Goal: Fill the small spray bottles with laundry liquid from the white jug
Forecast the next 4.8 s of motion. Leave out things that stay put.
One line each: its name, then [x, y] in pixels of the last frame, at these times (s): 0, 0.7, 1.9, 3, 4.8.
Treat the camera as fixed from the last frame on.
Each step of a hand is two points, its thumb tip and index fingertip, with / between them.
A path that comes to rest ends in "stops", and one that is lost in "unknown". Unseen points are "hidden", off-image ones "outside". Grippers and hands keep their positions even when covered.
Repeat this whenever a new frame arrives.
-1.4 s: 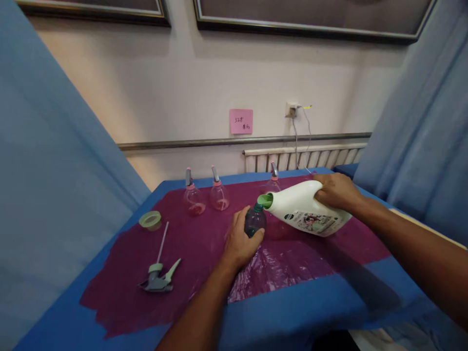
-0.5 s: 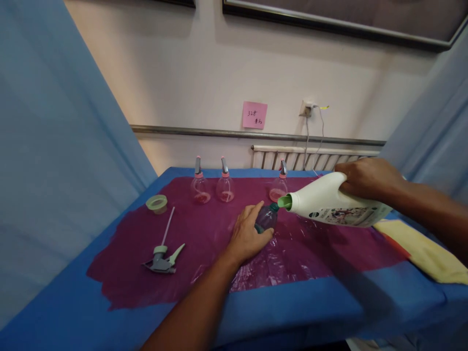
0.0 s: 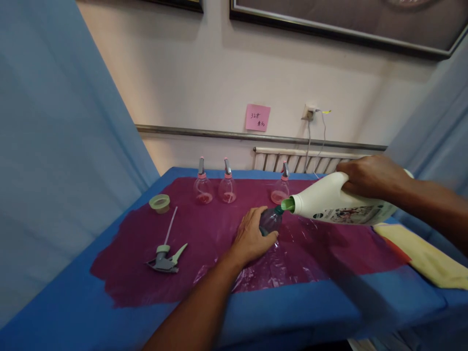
right hand: [344, 180]/[345, 181] [347, 178]/[346, 178] [345, 177]/[345, 177] [345, 179]/[345, 180] [187, 270]/[175, 279]

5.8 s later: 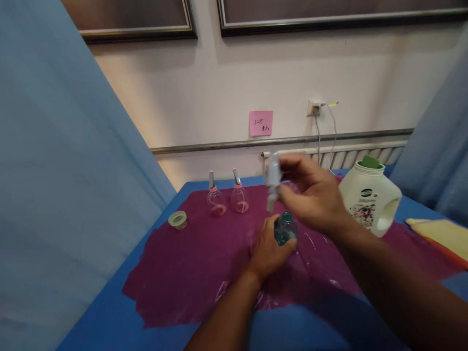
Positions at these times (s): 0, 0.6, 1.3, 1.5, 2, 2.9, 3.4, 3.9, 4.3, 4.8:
grey and green spray head: [273, 177] [302, 182] [296, 208] [297, 205] [296, 206] [289, 212] [281, 209] stops
left hand: [293, 241]/[282, 217] [292, 241]/[282, 217] [294, 241]/[283, 215] [295, 241]/[283, 215] [296, 241]/[284, 216] [291, 241]/[281, 207] [292, 240]/[285, 216] [289, 237]/[279, 214] stops
right hand: [267, 187]/[268, 169] [291, 192]/[295, 180] [292, 215]/[287, 207] [292, 213]/[288, 204] [292, 215]/[287, 206] [288, 218]/[282, 208] [283, 217]/[287, 211] [289, 213]/[290, 192] [286, 215]/[285, 198] [283, 218]/[286, 193]

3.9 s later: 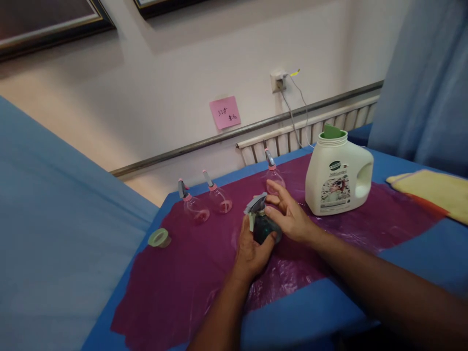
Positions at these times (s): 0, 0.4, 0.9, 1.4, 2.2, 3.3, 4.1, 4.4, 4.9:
teal spray bottle: [267, 228] [269, 227] [269, 226] [270, 226] [269, 226] [271, 230] [268, 228] [248, 246] [227, 214]
grey and green spray head: [255, 206] [255, 205] [256, 205] [255, 205] [255, 205] [257, 207] [265, 199] [265, 199] [248, 169]
left hand: [272, 232]/[259, 210] [272, 232]/[260, 210] [274, 230]/[261, 209] [275, 230]/[262, 210] [276, 230]/[263, 210] [274, 232]/[262, 208] [270, 235]/[256, 205] [250, 223]/[247, 213] [238, 220]/[250, 229]
right hand: [263, 211]/[263, 186] [261, 213]/[259, 194] [259, 216]/[259, 188] [257, 217]/[259, 189] [257, 217]/[260, 190] [264, 215]/[262, 192] [266, 214]/[267, 197] [270, 211]/[268, 201] [249, 178]/[253, 174]

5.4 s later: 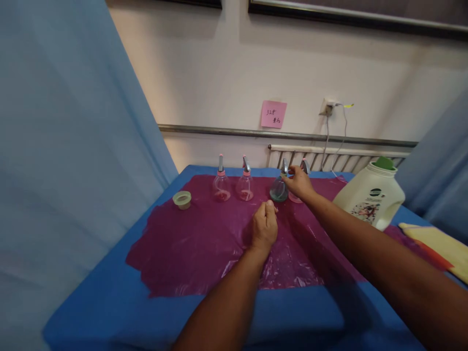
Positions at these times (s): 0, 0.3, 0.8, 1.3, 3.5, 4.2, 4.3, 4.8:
clear pink spray bottle: [246, 187] [246, 187] [245, 187] [278, 203] [282, 220] stops
grey and pink spray head: [246, 165] [246, 165] [246, 167] [286, 173] [296, 195] stops
left hand: [271, 201]/[275, 215] [258, 195]/[266, 209] [239, 195]/[251, 204] [241, 188]/[253, 200] [301, 227]/[291, 208] unknown
right hand: [284, 177]/[286, 169] [273, 177]/[275, 168] [244, 175]/[245, 169] [280, 184]/[282, 178] [297, 208]/[298, 188] [298, 208]/[303, 185] stops

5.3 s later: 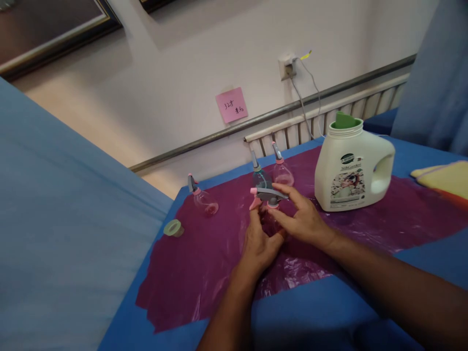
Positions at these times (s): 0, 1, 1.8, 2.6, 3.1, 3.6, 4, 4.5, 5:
white laundry liquid jug: [352, 167] [352, 167] [352, 167] [351, 166] [354, 172] [367, 184] [373, 179] [375, 175] [376, 171]
clear pink spray bottle: [270, 223] [284, 224] [277, 216] [275, 216] [277, 217] [281, 213] [283, 215] stops
grey and pink spray head: [269, 196] [182, 301] [193, 276] stops
left hand: [286, 229]/[264, 200] [302, 240]/[273, 202] [285, 230]/[265, 203] [283, 225]/[264, 201] [282, 226]/[268, 199] [284, 228]/[270, 198] [285, 230]/[273, 198] stops
right hand: [271, 209]/[271, 186] [192, 286]/[189, 287] [236, 272]/[220, 256] [369, 162]/[372, 163] [377, 155]/[377, 156] [379, 153]/[377, 151] [375, 148]/[378, 148] [375, 144]/[380, 143] [372, 142]/[377, 139]

